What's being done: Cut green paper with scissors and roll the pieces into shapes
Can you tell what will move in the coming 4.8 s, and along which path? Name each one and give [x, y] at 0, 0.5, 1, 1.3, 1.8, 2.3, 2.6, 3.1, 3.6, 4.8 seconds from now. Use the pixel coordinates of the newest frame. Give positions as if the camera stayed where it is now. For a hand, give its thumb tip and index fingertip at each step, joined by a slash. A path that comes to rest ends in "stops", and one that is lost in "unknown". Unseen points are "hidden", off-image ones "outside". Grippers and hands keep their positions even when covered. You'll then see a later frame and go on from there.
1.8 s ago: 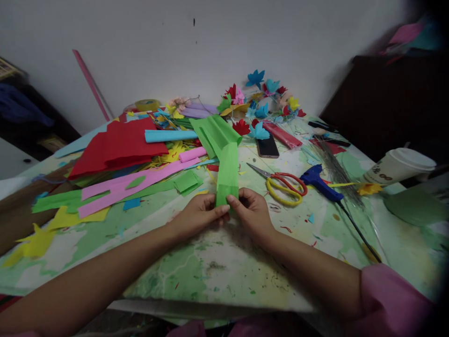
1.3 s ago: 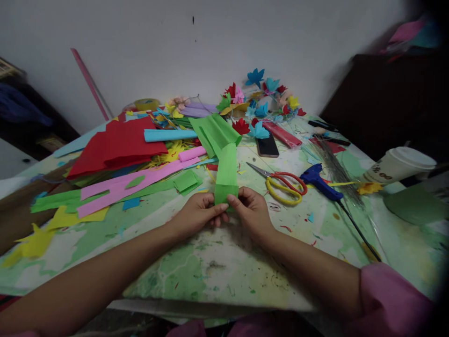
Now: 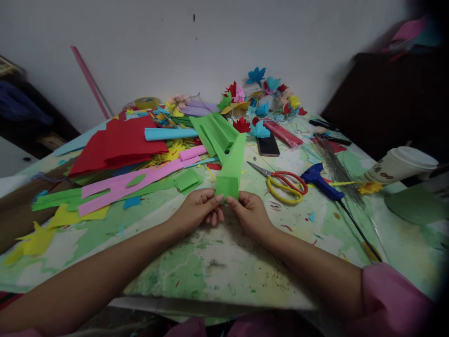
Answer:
scissors with red and yellow handles: [278, 182] [278, 182] [278, 182] [278, 182] [278, 182] [278, 182] [278, 182] [278, 182] [274, 180] [245, 206]
green paper strip: [231, 172] [232, 179] [231, 184] [231, 181] [235, 170] [234, 178] [239, 176] [221, 172] [202, 169] [188, 164]
left hand: [227, 197]/[221, 209] [223, 197]/[223, 190] [222, 207]/[222, 189] [223, 209]/[225, 207] [217, 205]/[221, 205] [224, 205]/[223, 179] [223, 209]/[226, 182] [224, 207]/[223, 200] [210, 185]/[207, 182] [196, 177]/[183, 145]
right hand: [225, 197]/[230, 213] [230, 193]/[230, 211] [229, 197]/[233, 214] [229, 199]/[233, 212] [226, 200]/[234, 214] [234, 195]/[233, 215] [235, 193]/[231, 205] [254, 179]/[254, 184] [279, 188]/[279, 176] [232, 222]/[224, 192]

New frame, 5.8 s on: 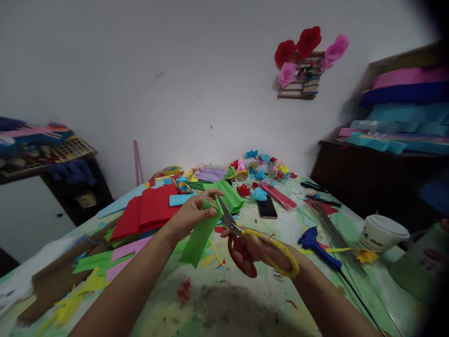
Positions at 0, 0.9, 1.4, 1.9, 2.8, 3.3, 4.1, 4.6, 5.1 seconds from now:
scissors with red and yellow handles: [247, 240] [252, 224] [253, 221] [254, 226] [263, 236] [272, 240] stops
green paper strip: [201, 229] [211, 224] [211, 224] [211, 227] [248, 214] [252, 233] [226, 233] [239, 236] [244, 235]
left hand: [219, 213]/[218, 215] [228, 209]/[223, 215] [227, 205]/[225, 213] [229, 214]/[226, 221] [247, 245]/[249, 249] [239, 241]/[240, 229] [234, 237]/[234, 234] [242, 245]/[243, 242] [243, 251]/[244, 250]
right hand: [252, 237]/[225, 237] [254, 221]/[234, 232] [255, 221]/[237, 229] [257, 220]/[237, 231] [263, 235]/[265, 236] [252, 241]/[253, 248] [247, 255]/[242, 240] [242, 258]/[239, 260] [245, 251]/[255, 263]

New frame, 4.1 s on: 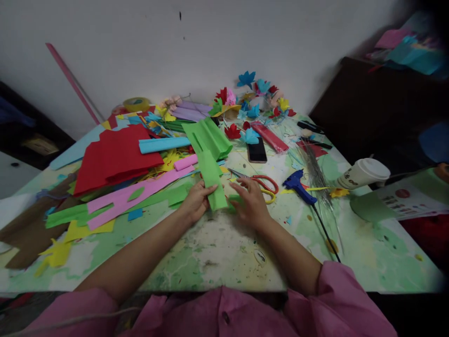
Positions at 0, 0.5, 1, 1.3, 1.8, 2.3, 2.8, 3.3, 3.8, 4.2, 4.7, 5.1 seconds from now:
green paper strip: [212, 182] [225, 184] [231, 183] [232, 183] [236, 186] [236, 185] [234, 183] [235, 195] [231, 190] [223, 184] [228, 190] [240, 204]
left hand: [221, 186]/[220, 182] [228, 194]/[230, 189] [230, 199]/[231, 196] [227, 193]/[228, 195] [234, 201]/[234, 200] [235, 201]/[229, 205] [233, 196]/[229, 201] [230, 196]/[224, 206] [230, 197]/[227, 196] [223, 190]/[221, 187] [231, 200]/[228, 194] [236, 209]/[231, 213]
right hand: [234, 200]/[229, 187] [228, 204]/[226, 205] [231, 197]/[241, 207] [230, 198]/[240, 207] [237, 194]/[238, 192] [231, 198]/[234, 195] [229, 201]/[233, 195] [236, 195]/[235, 202] [241, 193]/[242, 195] [257, 198]/[254, 186] [262, 193]/[260, 183] [259, 198]/[262, 187]

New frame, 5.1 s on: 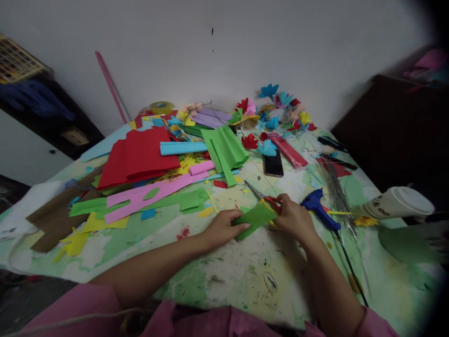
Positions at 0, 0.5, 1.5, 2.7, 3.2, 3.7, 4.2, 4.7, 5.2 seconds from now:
scissors with red and yellow handles: [265, 200] [271, 205] [260, 224] [261, 222] [261, 222] [259, 222] [261, 222] [263, 223] [258, 224]
green paper strip: [254, 219] [226, 187] [235, 194] [232, 195] [232, 194] [229, 205] [228, 207] [225, 200] [218, 189]
green paper piece: hidden hidden hidden hidden hidden [248, 186] [252, 189] [244, 203] [244, 203]
left hand: [249, 224]/[243, 227] [231, 192]/[229, 190] [235, 203]/[233, 201] [233, 200]/[231, 200] [230, 194]/[230, 195] [234, 201]/[232, 200] [234, 201]/[233, 201] [231, 193]/[228, 193] [222, 183]/[218, 184]
right hand: [273, 215]/[277, 203] [261, 216]/[267, 191] [249, 230]/[251, 202] [251, 226]/[251, 216] [251, 226]/[251, 215] [250, 228]/[249, 209] [249, 228]/[249, 215] [250, 227]/[252, 212] [253, 230]/[252, 207]

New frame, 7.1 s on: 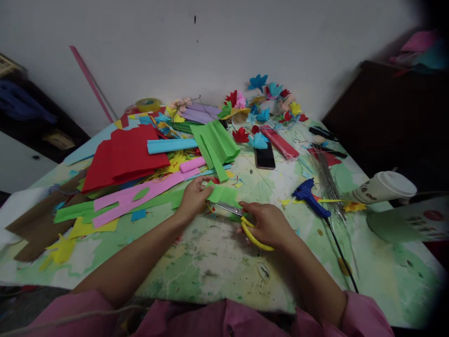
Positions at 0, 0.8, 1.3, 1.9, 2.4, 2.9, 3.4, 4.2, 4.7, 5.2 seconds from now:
scissors with red and yellow handles: [246, 220] [251, 224] [250, 224] [250, 226] [249, 224] [250, 222] [250, 223] [263, 195] [269, 197] [269, 197]
green paper strip: [213, 192] [211, 188] [212, 188] [215, 194] [214, 193] [213, 195] [215, 204] [217, 196] stops
left hand: [217, 186]/[214, 180] [221, 192]/[219, 188] [224, 195]/[219, 191] [227, 207]/[221, 207] [225, 204]/[221, 202] [219, 185]/[215, 196] [223, 194]/[213, 206] [220, 188]/[220, 184] [240, 218]/[243, 215] [237, 214]/[239, 214]
right hand: [240, 226]/[238, 204] [253, 223]/[228, 220] [256, 215]/[227, 216] [256, 219]/[226, 222] [250, 223]/[228, 221] [251, 218]/[230, 218] [252, 219]/[228, 219] [262, 200]/[271, 186] [241, 209]/[238, 229] [238, 212]/[234, 235]

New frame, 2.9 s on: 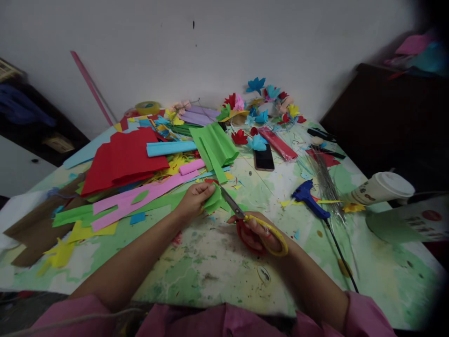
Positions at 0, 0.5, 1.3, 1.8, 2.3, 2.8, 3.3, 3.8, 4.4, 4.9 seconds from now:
scissors with red and yellow handles: [249, 224] [249, 225] [262, 197] [268, 199] stops
green paper strip: [213, 198] [214, 206] [216, 198] stops
left hand: [218, 187]/[214, 198] [223, 196]/[212, 208] [219, 190]/[219, 186] [239, 220]/[242, 217] [236, 216]/[238, 216] [234, 218]/[236, 218] [236, 218]/[234, 219] [236, 217]/[234, 218] stops
right hand: [250, 220]/[229, 220] [251, 221]/[227, 221] [262, 202]/[270, 188] [240, 211]/[237, 232] [237, 214]/[234, 237] [237, 216]/[234, 232] [236, 216]/[237, 224] [236, 215]/[235, 224] [236, 214]/[234, 225] [239, 211]/[237, 227]

